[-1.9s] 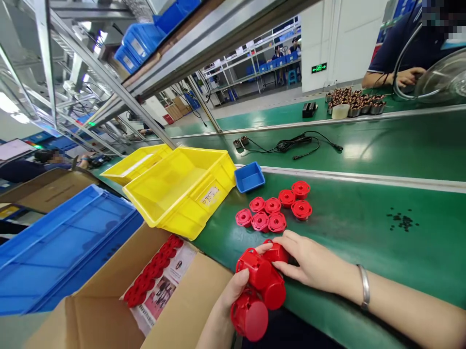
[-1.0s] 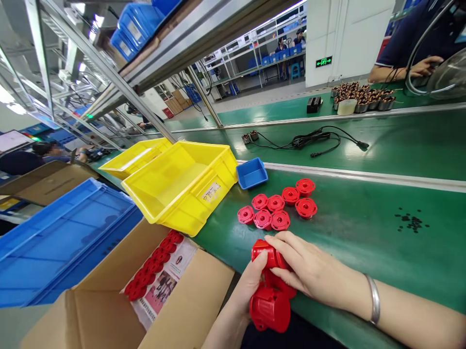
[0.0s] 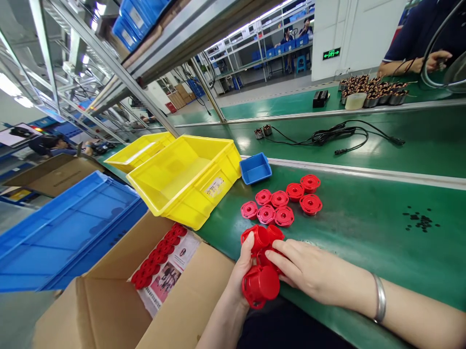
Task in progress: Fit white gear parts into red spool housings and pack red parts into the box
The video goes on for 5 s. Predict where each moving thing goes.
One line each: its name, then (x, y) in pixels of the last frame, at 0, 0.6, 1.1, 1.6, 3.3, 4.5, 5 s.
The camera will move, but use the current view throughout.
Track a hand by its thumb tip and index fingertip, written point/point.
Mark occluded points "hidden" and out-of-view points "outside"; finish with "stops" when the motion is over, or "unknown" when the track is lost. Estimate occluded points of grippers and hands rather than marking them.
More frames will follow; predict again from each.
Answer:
handful of red spool housings: (262, 264) (262, 257) (265, 251) (243, 249) (245, 213) (232, 206) hidden
red flanged plastic part: hidden hidden hidden (296, 254) (283, 248) (283, 252) (283, 252)
left hand: (254, 234)/(274, 237) (257, 231)/(267, 239) (251, 234)/(270, 237) (239, 236)/(243, 231) (251, 202)/(244, 200) (240, 201)/(236, 196) (232, 188)/(229, 186)
right hand: (281, 274)/(268, 258) (278, 289)/(263, 267) (280, 283)/(263, 268) (288, 262)/(281, 243) (274, 261)/(272, 241) (278, 259)/(272, 247) (278, 259)/(272, 247)

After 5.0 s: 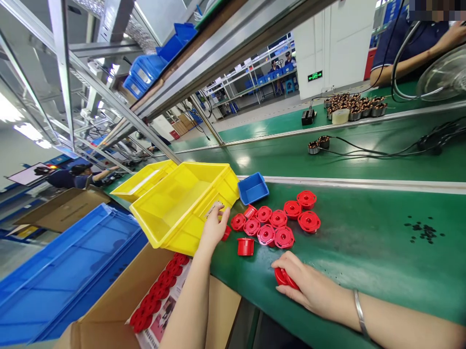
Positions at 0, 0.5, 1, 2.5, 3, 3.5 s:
red flanged plastic part: (285, 278) (285, 280) (285, 279) hidden hidden (293, 269)
red spool housing: (250, 212) (250, 212) (250, 212) (247, 202) (255, 264) (265, 259)
left hand: (230, 211)/(228, 209) (245, 245)/(241, 233) (246, 250)/(233, 241) (249, 205)/(247, 203) (251, 277)/(248, 256) (268, 274)/(258, 253)

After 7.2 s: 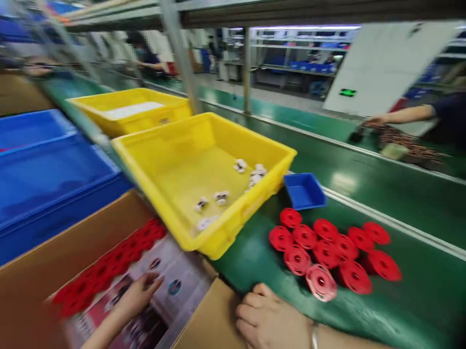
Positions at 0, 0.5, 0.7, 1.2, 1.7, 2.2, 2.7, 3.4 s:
cluster of red spool housings: (339, 252) (339, 252) (339, 252) (339, 252) (339, 252) (340, 260) (353, 264) (368, 257)
right hand: (236, 334)/(249, 330) (347, 275)/(337, 250) (362, 218)/(356, 205) (321, 208)/(323, 203) (312, 203)/(311, 195) (308, 251)/(299, 232) (359, 236)/(349, 214) (383, 239)/(371, 221)

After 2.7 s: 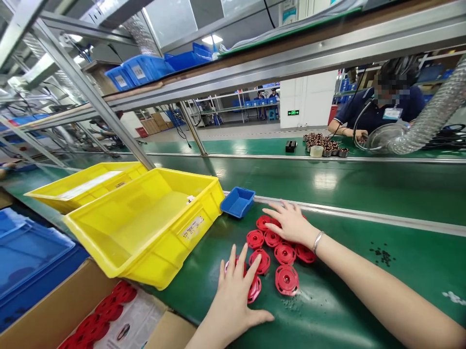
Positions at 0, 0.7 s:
cluster of red spool housings: (277, 252) (293, 242)
left hand: (266, 316)/(259, 256) (288, 281)/(287, 242)
right hand: (264, 228)/(262, 214) (286, 223)/(282, 212)

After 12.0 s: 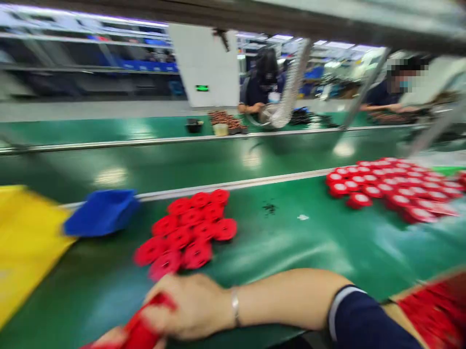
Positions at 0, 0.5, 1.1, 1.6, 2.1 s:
red flanged plastic part: hidden (145, 338) outside outside outside

